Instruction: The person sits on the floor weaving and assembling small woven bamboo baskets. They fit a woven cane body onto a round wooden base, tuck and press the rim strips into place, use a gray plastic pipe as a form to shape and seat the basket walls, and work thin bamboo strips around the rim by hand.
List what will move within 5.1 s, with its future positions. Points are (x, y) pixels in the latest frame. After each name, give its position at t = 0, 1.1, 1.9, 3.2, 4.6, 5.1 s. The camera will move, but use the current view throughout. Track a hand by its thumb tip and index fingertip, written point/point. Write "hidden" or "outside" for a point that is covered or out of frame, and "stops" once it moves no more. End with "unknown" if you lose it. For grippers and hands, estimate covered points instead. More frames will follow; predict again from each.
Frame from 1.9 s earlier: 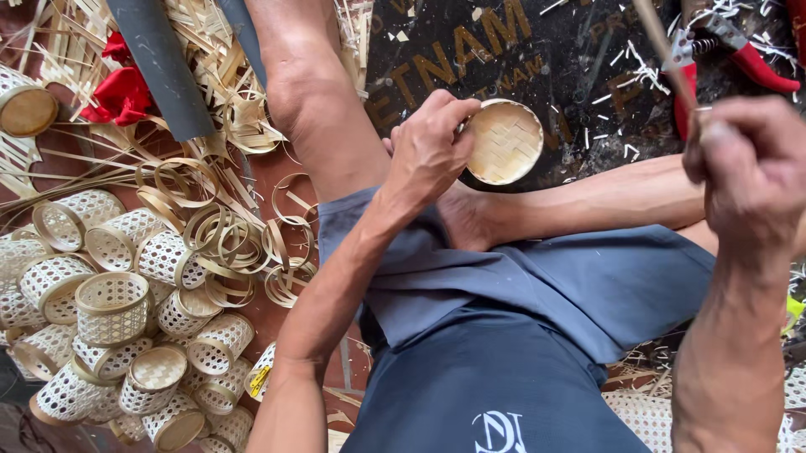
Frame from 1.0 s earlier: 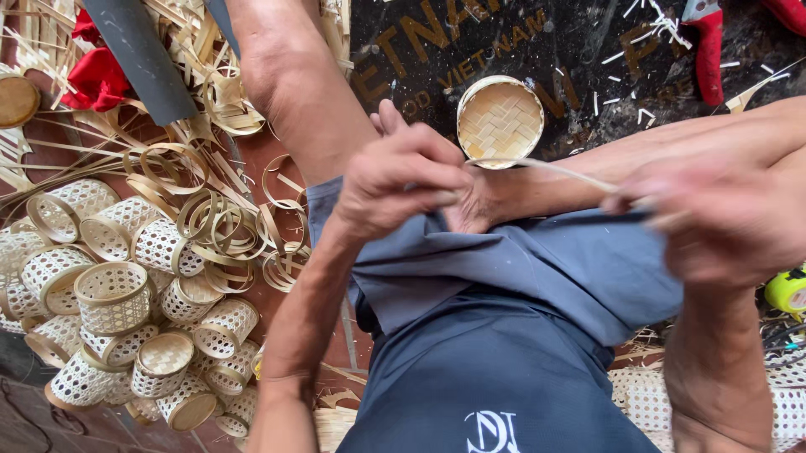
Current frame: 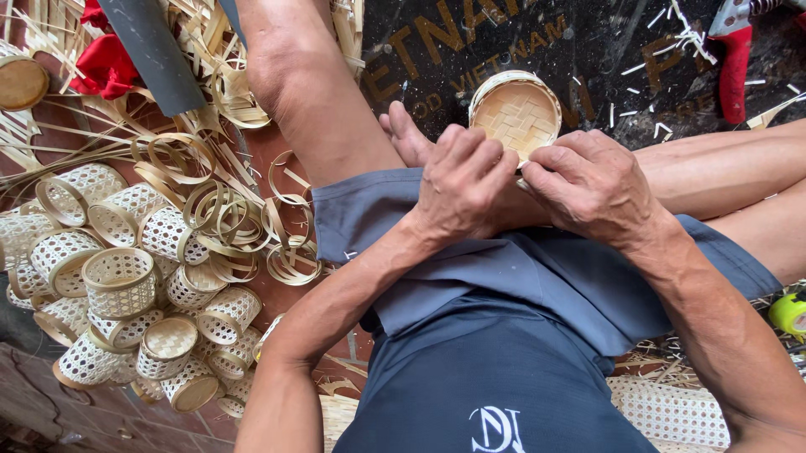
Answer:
small woven bamboo basket: (515, 116) (514, 119) (510, 120) (509, 123) (516, 118) (510, 140)
left hand: (506, 180)/(508, 152) (471, 191)/(488, 166) (483, 175)/(492, 156) (484, 172)/(508, 148) (503, 193)/(497, 173) (487, 195)/(490, 175)
right hand: (532, 186)/(529, 169) (535, 189)/(523, 170) (514, 176)/(523, 171) (520, 162)/(533, 156) (527, 180)/(539, 172) (524, 190)/(526, 182)

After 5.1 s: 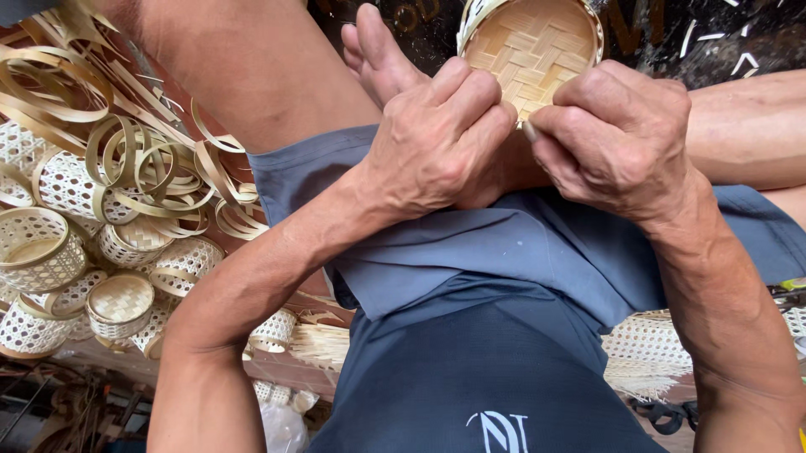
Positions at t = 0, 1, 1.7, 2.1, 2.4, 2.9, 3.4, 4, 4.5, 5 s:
left hand: (489, 138)/(497, 111) (497, 132)/(500, 106) (493, 128)/(508, 106) (497, 126)/(509, 109) (498, 121)/(495, 113) (501, 121)/(515, 92) (503, 118)/(513, 102) (497, 131)/(516, 102) (497, 117)/(503, 104) (498, 124)/(512, 105)
right hand: (538, 127)/(545, 121) (545, 110)/(560, 128) (538, 119)/(548, 116) (535, 120)/(546, 118) (546, 115)/(552, 116) (545, 113)/(551, 118) (543, 110)/(548, 113) (539, 119)/(546, 115) (526, 114)/(549, 116) (536, 112)/(550, 119)

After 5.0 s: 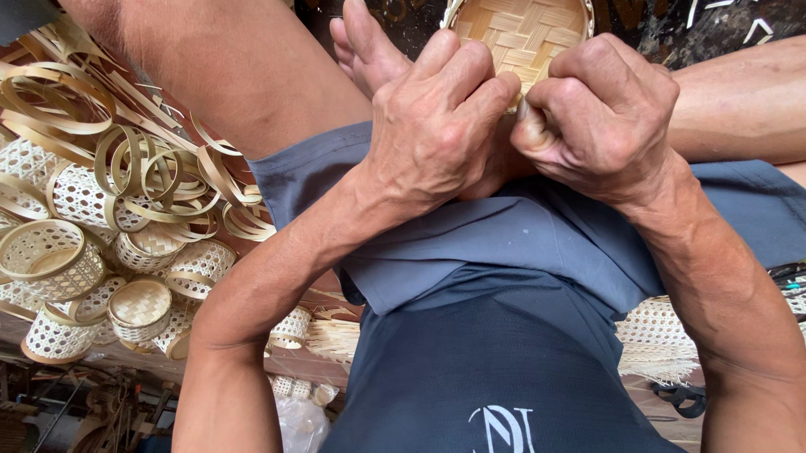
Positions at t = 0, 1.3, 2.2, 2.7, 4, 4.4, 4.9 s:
small woven bamboo basket: (520, 35) (525, 32) (514, 31) (516, 34) (510, 36) (500, 21) (504, 33)
left hand: (495, 106)/(508, 85) (498, 104)/(494, 97) (495, 114)/(502, 85) (500, 116)/(504, 90) (484, 140)/(503, 113) (493, 94)/(508, 61) (484, 18)/outside
right hand: (535, 91)/(549, 97) (546, 107)/(539, 98) (524, 98)/(545, 97) (530, 101)/(546, 103) (539, 122)/(519, 101) (585, 67)/(591, 48) (558, 25)/(569, 1)

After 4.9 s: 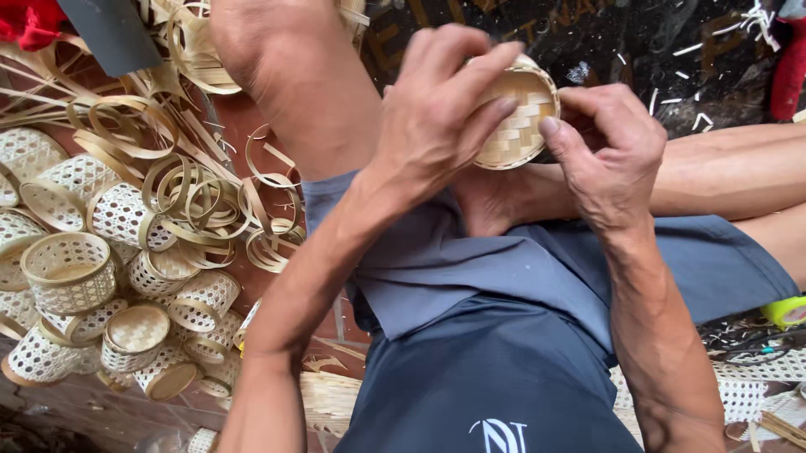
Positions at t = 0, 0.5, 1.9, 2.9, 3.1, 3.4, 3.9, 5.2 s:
small woven bamboo basket: (514, 113) (514, 123) (522, 126) (520, 126) (522, 135) (517, 122) (523, 131) (547, 96)
left hand: (501, 102)/(506, 58) (503, 113)/(531, 72) (508, 102)/(524, 74) (524, 93)/(521, 82) (531, 94)/(527, 82) (497, 92)/(503, 71) (504, 113)/(501, 90) (481, 121)/(504, 56)
right hand: (551, 112)/(559, 97) (554, 95)/(557, 89) (560, 110)/(564, 109) (552, 103)/(555, 88) (556, 95)/(561, 93) (562, 109)/(564, 95) (548, 96)/(556, 93) (584, 148)/(649, 75)

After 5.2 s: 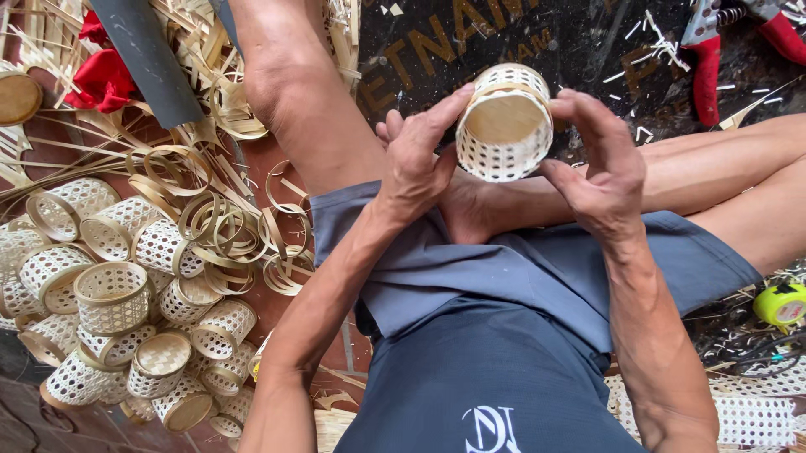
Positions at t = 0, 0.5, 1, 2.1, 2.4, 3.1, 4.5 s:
small woven bamboo basket: (504, 123) (503, 140) (527, 160) (527, 158) (531, 159) (515, 150) (514, 162)
left hand: (456, 149)/(464, 95) (471, 142)/(472, 117) (497, 150)/(494, 136) (497, 163)/(493, 151) (493, 173)/(488, 152) (500, 122)/(500, 116) (505, 151)/(511, 106)
right hand: (542, 163)/(579, 101) (761, 29)/(763, 14) outside (559, 152)/(568, 141) (563, 169)/(575, 144) (535, 128)/(544, 91) (535, 127)/(556, 140)

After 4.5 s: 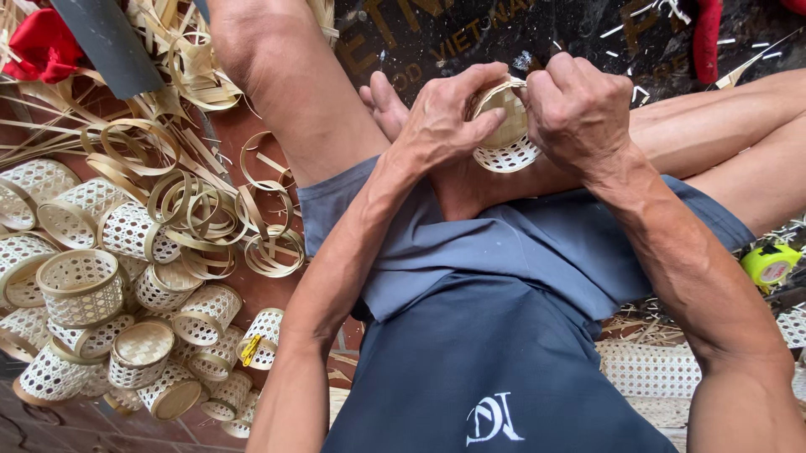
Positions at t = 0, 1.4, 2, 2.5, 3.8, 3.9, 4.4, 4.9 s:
small woven bamboo basket: (505, 127) (505, 112) (511, 114) (518, 117) (552, 105) (549, 110) (538, 113) (514, 113)
narrow gray plastic pipe: (203, 9) (189, 36) (673, 198) (592, 156) (595, 172) (599, 201) (575, 186) (620, 190)
left hand: (495, 116)/(502, 66) (202, 15)/(197, 14) (510, 81)/(513, 58) (495, 92)/(492, 91) (520, 85)/(509, 87) (523, 87)/(515, 90) (513, 95)/(506, 96) (501, 100)/(501, 90)
right hand: (528, 88)/(549, 102) (666, 76)/(649, 71) (805, 320)/(753, 247) (668, 242)/(636, 176) (677, 215)/(630, 193) (664, 217)/(623, 198) (650, 228)/(600, 205) (676, 215)/(622, 192)

